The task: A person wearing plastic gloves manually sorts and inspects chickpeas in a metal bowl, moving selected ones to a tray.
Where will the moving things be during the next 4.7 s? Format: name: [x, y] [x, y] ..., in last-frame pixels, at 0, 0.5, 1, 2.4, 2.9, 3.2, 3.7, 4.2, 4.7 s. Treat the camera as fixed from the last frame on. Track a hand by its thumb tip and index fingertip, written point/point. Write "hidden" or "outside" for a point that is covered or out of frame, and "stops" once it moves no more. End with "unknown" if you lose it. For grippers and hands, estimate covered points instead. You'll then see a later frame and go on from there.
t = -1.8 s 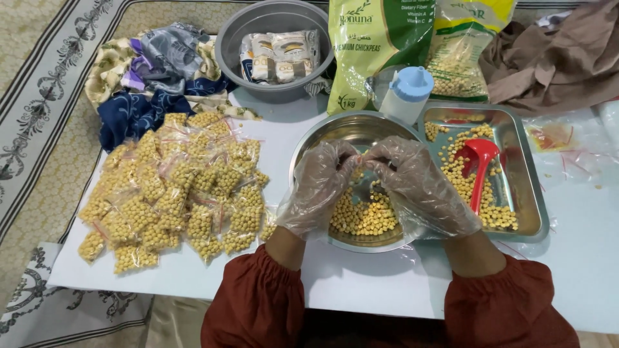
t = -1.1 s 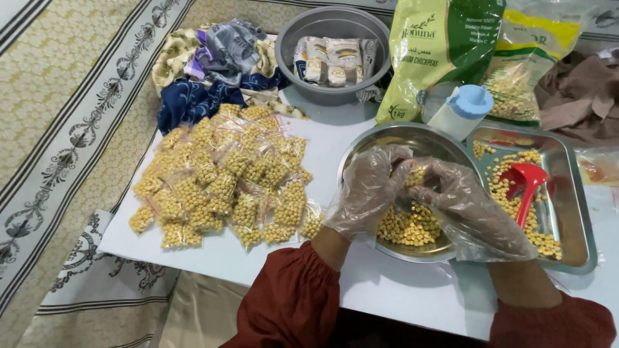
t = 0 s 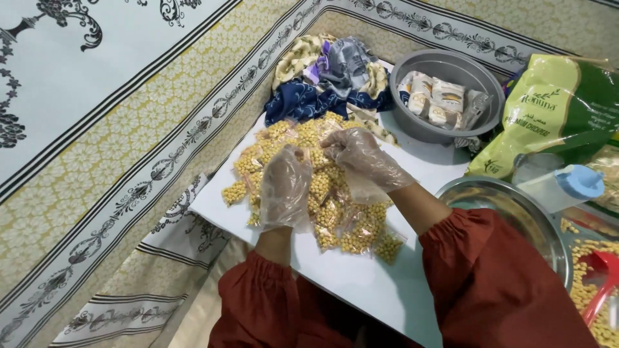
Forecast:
small clear zip bag: hidden hidden hidden hidden hidden hidden [610, 254] [529, 227] [537, 230]
left hand: [307, 151]/[308, 148] [317, 151]/[315, 141] [538, 273]/[533, 263] outside outside outside [605, 247]/[602, 247] [531, 216]/[528, 216] [557, 220]/[562, 225]
right hand: [326, 156]/[322, 146] [421, 154]/[415, 142] [550, 269]/[556, 260] outside outside outside outside [539, 224]/[539, 218] [528, 226]/[530, 216]

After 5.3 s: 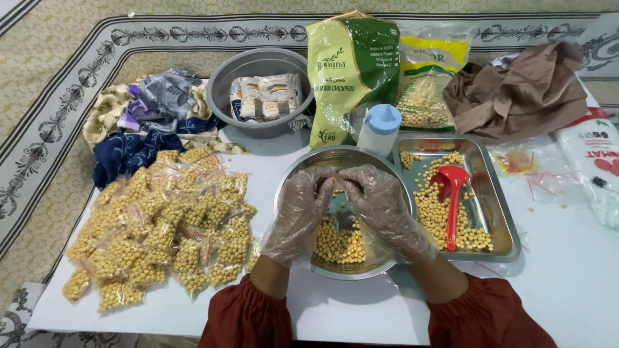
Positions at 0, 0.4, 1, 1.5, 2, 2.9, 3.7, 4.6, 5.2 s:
left hand: [339, 173]/[346, 170] [336, 173]/[342, 173] [342, 183]/[347, 177] [340, 173]/[346, 171] [337, 174]/[343, 176] [349, 177]/[358, 183] [344, 177]/[350, 183] [339, 177]/[343, 185] [335, 181]/[337, 190]

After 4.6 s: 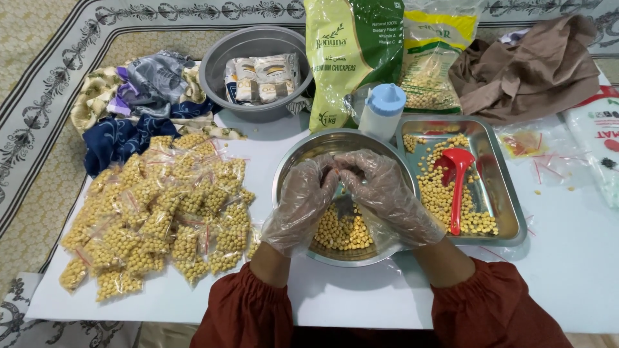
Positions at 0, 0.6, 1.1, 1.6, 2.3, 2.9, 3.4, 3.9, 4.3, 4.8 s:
small clear zip bag: [339, 177] [343, 176] [341, 175] [335, 174] [324, 171] [324, 174] [313, 177] [328, 185] [326, 186] [321, 188]
left hand: [340, 163]/[343, 171] [335, 167]/[337, 176] [331, 165]/[331, 173] [328, 168]/[327, 174] [342, 188]/[321, 145] [296, 160]/[309, 136] [296, 160]/[306, 151] [336, 167]/[324, 158] [330, 177]/[324, 153] [327, 190]/[325, 179]
right hand: [343, 169]/[336, 159] [343, 169]/[337, 156] [347, 170]/[343, 163] [360, 195]/[355, 195] [325, 166]/[319, 164] [328, 167]/[326, 171] [325, 190]/[321, 217] [345, 185]/[338, 177] [344, 167]/[333, 160] [348, 192]/[336, 200]

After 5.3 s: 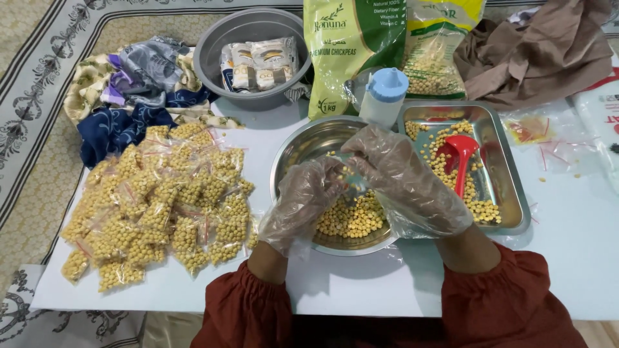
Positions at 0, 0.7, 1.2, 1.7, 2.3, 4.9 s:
small clear zip bag: [342, 176] [338, 179] [330, 176] [338, 178] [327, 176] [339, 180]
left hand: [347, 183]/[346, 168] [341, 181]/[342, 170] [329, 175]/[327, 166] [343, 184]/[342, 173] [333, 172]/[330, 164] [348, 184]/[350, 167]
right hand: [346, 158]/[342, 156] [364, 167]/[358, 167] [354, 186]/[359, 172] [367, 172]/[365, 169] [351, 202]/[356, 193] [356, 169]/[350, 164]

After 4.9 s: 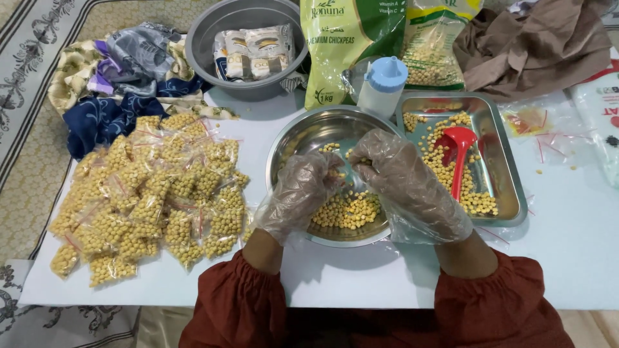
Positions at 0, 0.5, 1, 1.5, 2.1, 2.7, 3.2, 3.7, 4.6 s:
left hand: [346, 179]/[348, 162] [334, 168]/[338, 156] [332, 180]/[338, 163] [335, 174]/[338, 158] [338, 178]/[345, 156] [349, 181]/[355, 157] [354, 179]/[353, 157] [337, 167]/[340, 168] [340, 164]/[345, 162]
right hand: [355, 165]/[348, 160] [350, 183]/[346, 182] [361, 167]/[364, 158] [370, 161]/[364, 152] [352, 158]/[348, 151] [343, 166]/[342, 163] [343, 162]/[340, 158] stops

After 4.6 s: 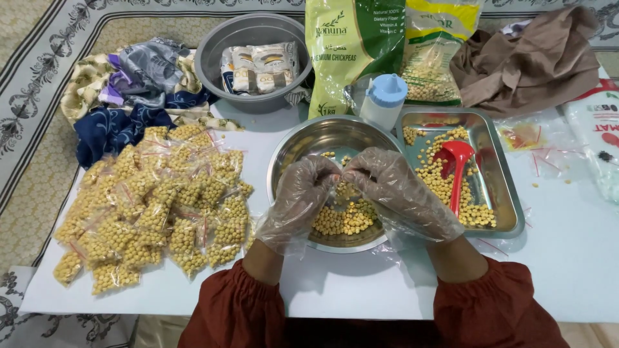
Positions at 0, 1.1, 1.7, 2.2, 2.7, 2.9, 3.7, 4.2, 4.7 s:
small clear zip bag: [343, 189] [344, 189] [345, 192] [341, 184] [346, 180] [344, 184] [339, 172] [340, 182] [338, 183]
left hand: [342, 176]/[346, 174] [341, 178]/[343, 176] [347, 183]/[345, 178] [344, 172]/[345, 170] [335, 168]/[337, 167] [343, 174]/[345, 172] [347, 167]/[346, 156] [335, 166]/[337, 167] [335, 166]/[337, 167]

